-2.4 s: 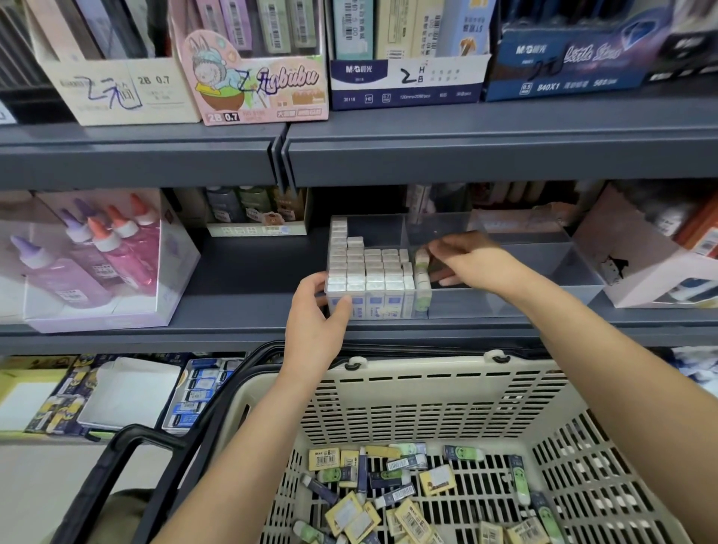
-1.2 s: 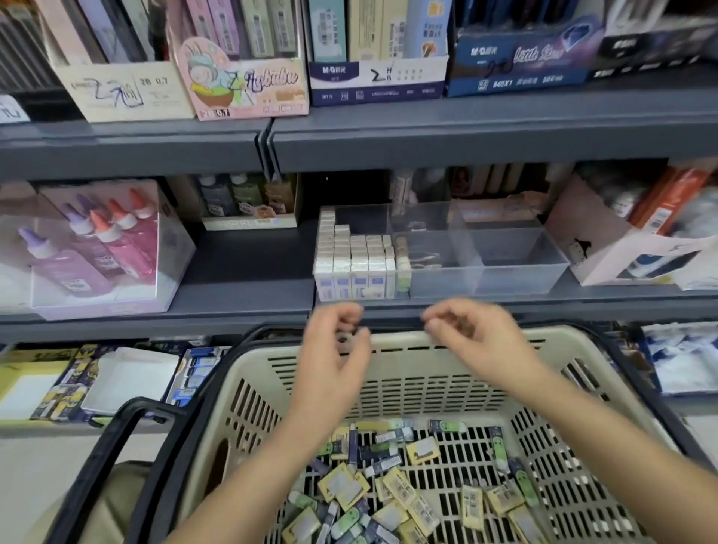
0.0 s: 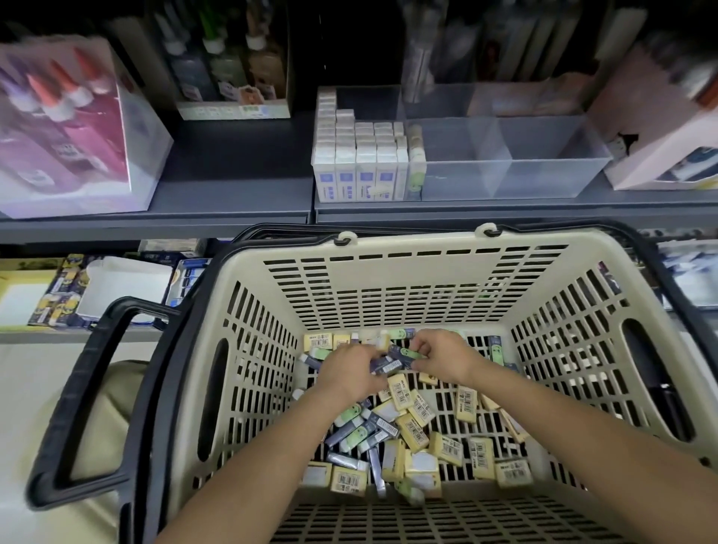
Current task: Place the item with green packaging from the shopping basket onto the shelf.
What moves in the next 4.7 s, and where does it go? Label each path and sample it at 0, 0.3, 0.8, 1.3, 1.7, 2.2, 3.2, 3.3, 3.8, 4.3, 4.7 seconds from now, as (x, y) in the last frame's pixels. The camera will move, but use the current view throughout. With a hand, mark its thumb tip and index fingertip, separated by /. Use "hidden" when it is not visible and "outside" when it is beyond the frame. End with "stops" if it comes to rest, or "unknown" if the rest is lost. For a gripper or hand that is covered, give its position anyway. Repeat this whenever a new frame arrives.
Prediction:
green and navy eraser stick: hidden hidden hidden hidden hidden (419, 319) (436, 163) (432, 176) (431, 177) (432, 171) (434, 164)
green and navy eraser stick: hidden hidden hidden hidden hidden (395, 313) (391, 203) (394, 199) (400, 197) (421, 175) (461, 115)
green and navy eraser stick: hidden hidden hidden hidden hidden hidden hidden hidden hidden (402, 184) (382, 185)
green and navy eraser stick: hidden hidden hidden hidden hidden (377, 310) (367, 199) (369, 197) (375, 193) (385, 181) (357, 172)
green and navy eraser stick: hidden hidden (361, 356) (361, 368) (371, 372) (372, 345) (374, 243) (376, 240) (385, 236) (394, 226) (372, 215)
left hand: (383, 373)/(379, 354) (389, 352)/(387, 343) (372, 334)/(369, 332) (378, 350)/(375, 345) (405, 346)/(385, 335) (414, 334)/(412, 314) (411, 198)/(406, 196) (413, 196)/(409, 193) (410, 207)/(410, 192) (431, 193)/(427, 175) (397, 169)/(389, 167)
right hand: (409, 364)/(410, 352) (392, 354)/(396, 343) (389, 353)/(398, 334) (399, 360)/(406, 343) (379, 367)/(397, 356) (421, 307)/(415, 307) (434, 146)/(435, 146) (433, 152)/(429, 157) (436, 150)/(429, 169) (411, 168)/(412, 167) (463, 107)/(470, 93)

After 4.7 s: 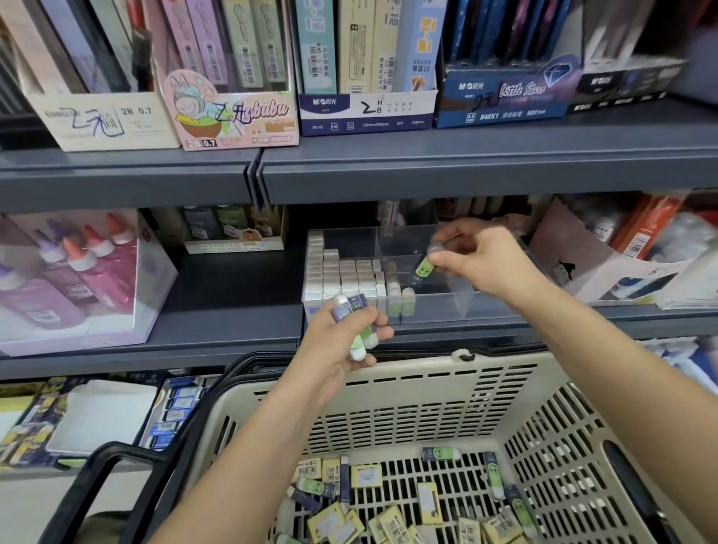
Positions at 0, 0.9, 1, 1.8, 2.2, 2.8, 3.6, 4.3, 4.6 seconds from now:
green and navy eraser stick: (425, 266) (407, 286) (407, 285) (407, 285) (407, 285) hidden hidden hidden hidden
green and navy eraser stick: (365, 320) (378, 322) (379, 317) (393, 311) (420, 250) (406, 281) stops
green and navy eraser stick: (342, 310) (357, 314) (358, 312) (364, 311) (359, 323) (375, 334) (388, 312) (425, 248) (411, 264)
green and navy eraser stick: (357, 347) (368, 355) (366, 354) (369, 354) (365, 365) (359, 320) (362, 320) (355, 327) (360, 304)
left hand: (377, 307)/(370, 303) (396, 319)/(385, 307) (396, 320)/(386, 305) (401, 321)/(393, 307) (398, 313)/(387, 321) (382, 342)/(378, 328) (388, 313)/(382, 306) (357, 310)/(369, 306) (361, 299)/(362, 288)
right hand: (428, 255)/(431, 248) (412, 274)/(410, 274) (409, 270)/(409, 276) (390, 320)/(387, 303) (424, 249)/(418, 245) (409, 272)/(402, 276) (381, 341)/(377, 285) (424, 243)/(426, 232) (410, 251)/(409, 246)

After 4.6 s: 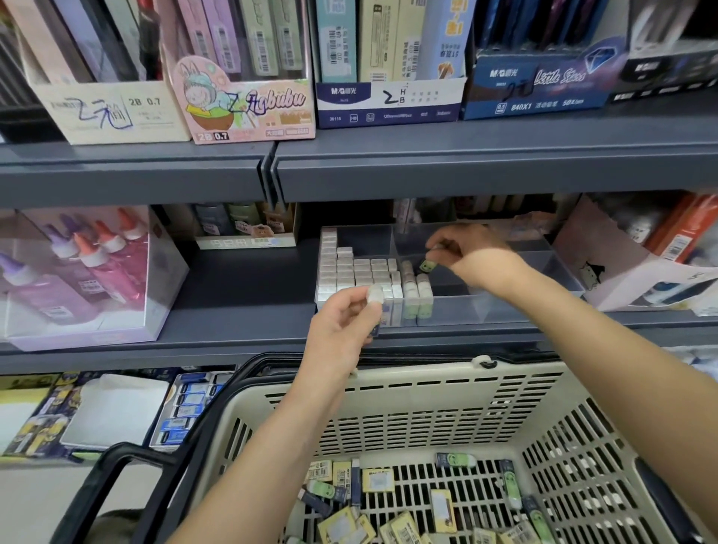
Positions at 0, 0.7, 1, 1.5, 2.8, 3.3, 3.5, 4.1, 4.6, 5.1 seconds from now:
green and navy eraser stick: (375, 305) (384, 304) (401, 298) (436, 244) (419, 263) (419, 263) (419, 263) (419, 263) hidden hidden
green and navy eraser stick: (455, 460) (455, 460) (455, 460) (455, 460) (455, 460) (455, 460) (455, 460) (455, 461) (454, 462) (433, 465)
green and navy eraser stick: hidden hidden hidden hidden hidden hidden hidden (389, 481) (377, 512) (392, 482)
green and navy eraser stick: hidden hidden hidden hidden hidden hidden hidden (348, 464) (370, 467) (380, 438)
left hand: (377, 301)/(378, 289) (387, 308)/(384, 292) (403, 306)/(404, 292) (343, 287)/(340, 270) (361, 424)/(362, 402) (307, 510)/(325, 471) (323, 515)/(328, 489) (357, 471)/(352, 476) (392, 483)/(388, 486) (401, 457)/(399, 449)
right hand: (428, 250)/(427, 244) (423, 266)/(419, 263) (409, 287)/(403, 290) (445, 243)/(442, 238) (400, 469)/(389, 449) (378, 494)/(369, 464) (370, 500)/(351, 460) (383, 494)/(386, 472) (437, 476)/(446, 450) (440, 463)/(438, 457)

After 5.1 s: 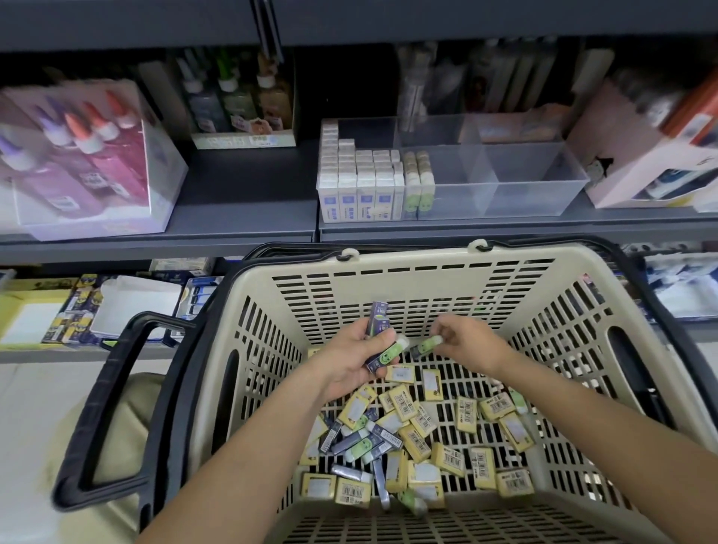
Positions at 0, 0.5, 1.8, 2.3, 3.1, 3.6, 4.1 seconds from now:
green and navy eraser stick: (425, 347) (445, 239) hidden (441, 194) stops
green and navy eraser stick: (388, 353) (396, 241) (422, 216) (461, 149) (441, 179) hidden hidden
green and navy eraser stick: (378, 319) (374, 205) (401, 178) (385, 180) (399, 185) (420, 184) (431, 172)
green and navy eraser stick: (381, 329) (383, 220) (411, 189) (394, 191) (406, 208) (415, 198) (402, 188)
left hand: (397, 333)/(395, 328) (397, 229)/(386, 227) (423, 196)/(418, 196) (407, 190)/(403, 191) (409, 201)/(411, 203) (415, 190)/(418, 190) (426, 193)/(417, 174)
right hand: (431, 345)/(430, 340) (453, 235)/(451, 222) (431, 207)/(423, 195) (468, 139)/(467, 138) (444, 166)/(438, 166) (441, 188)/(431, 180) (431, 173)/(427, 165)

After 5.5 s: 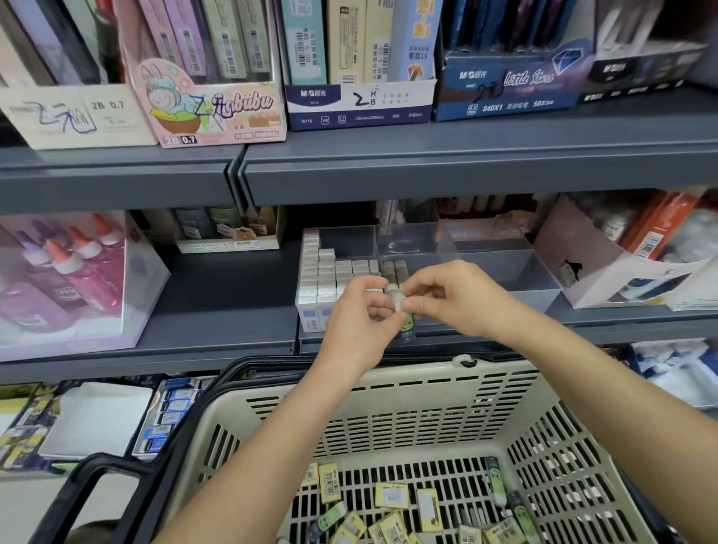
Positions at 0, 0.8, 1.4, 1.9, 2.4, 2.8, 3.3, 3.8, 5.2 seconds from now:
green and navy eraser stick: (401, 311) (416, 270) (415, 274) (415, 274) hidden hidden hidden hidden hidden
bunch of green and navy eraser sticks: hidden hidden hidden hidden hidden hidden (344, 490) (330, 520) (304, 537)
green and navy eraser stick: hidden hidden hidden hidden hidden (328, 521) (369, 520) (353, 504) (371, 485)
left hand: (406, 310)/(391, 282) (332, 319)/(302, 282) (332, 359)/(320, 329) (284, 484)/(282, 452) (292, 500)/(291, 469) (294, 504)/(291, 476) (354, 464)/(368, 471) (345, 471)/(361, 504) (328, 498)/(320, 502)
right hand: (397, 308)/(394, 304) (419, 264)/(415, 264) (444, 275)/(431, 275) outside/(306, 522) outside/(306, 530) (329, 542)/(331, 514) (346, 499)/(354, 478) (360, 490)/(355, 476) outside

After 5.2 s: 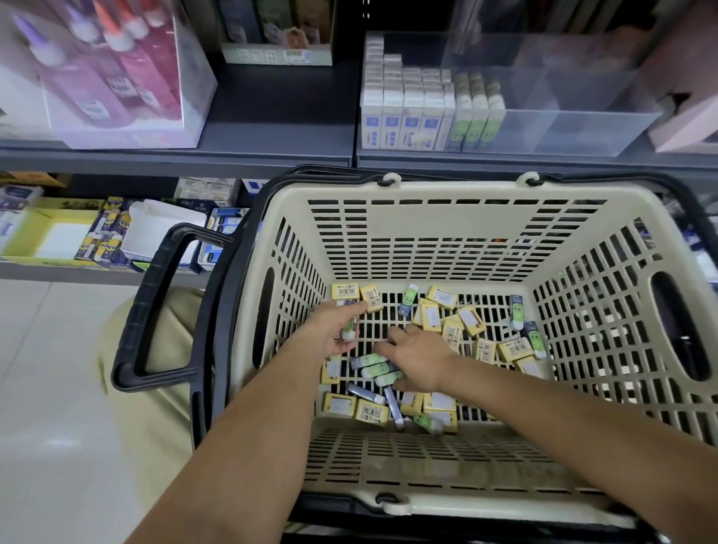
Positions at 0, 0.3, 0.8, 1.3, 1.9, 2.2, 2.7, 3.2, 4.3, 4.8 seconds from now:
bunch of green and navy eraser sticks: (348, 329) (347, 327) (377, 294) (365, 317) (352, 325) (357, 327) (358, 328) (367, 326) (408, 260) (429, 135)
green and navy eraser stick: (394, 406) (394, 406) (394, 406) (394, 406) (394, 406) (399, 413) (402, 373) (405, 322) (469, 258) (548, 32)
green and navy eraser stick: (366, 394) (366, 394) (366, 394) (366, 394) (366, 394) (366, 394) (353, 396) (393, 293) (426, 237) (454, 106)
left hand: (370, 305)/(362, 308) (367, 304)/(360, 308) (396, 277)/(386, 277) (375, 275)/(385, 294) (367, 290)/(366, 298) (374, 292)/(371, 300) (378, 292)/(371, 299) (390, 286)/(385, 300) (438, 215)/(426, 223) (458, 95)/(453, 87)
right hand: (393, 385)/(376, 344) (388, 371)/(384, 332) (367, 315)/(385, 289) (386, 286)/(394, 282) (390, 402)/(380, 377) (384, 404)/(385, 386) (364, 399)/(367, 386) (398, 303)/(401, 307) (457, 255)/(451, 243) (547, 39)/(551, 37)

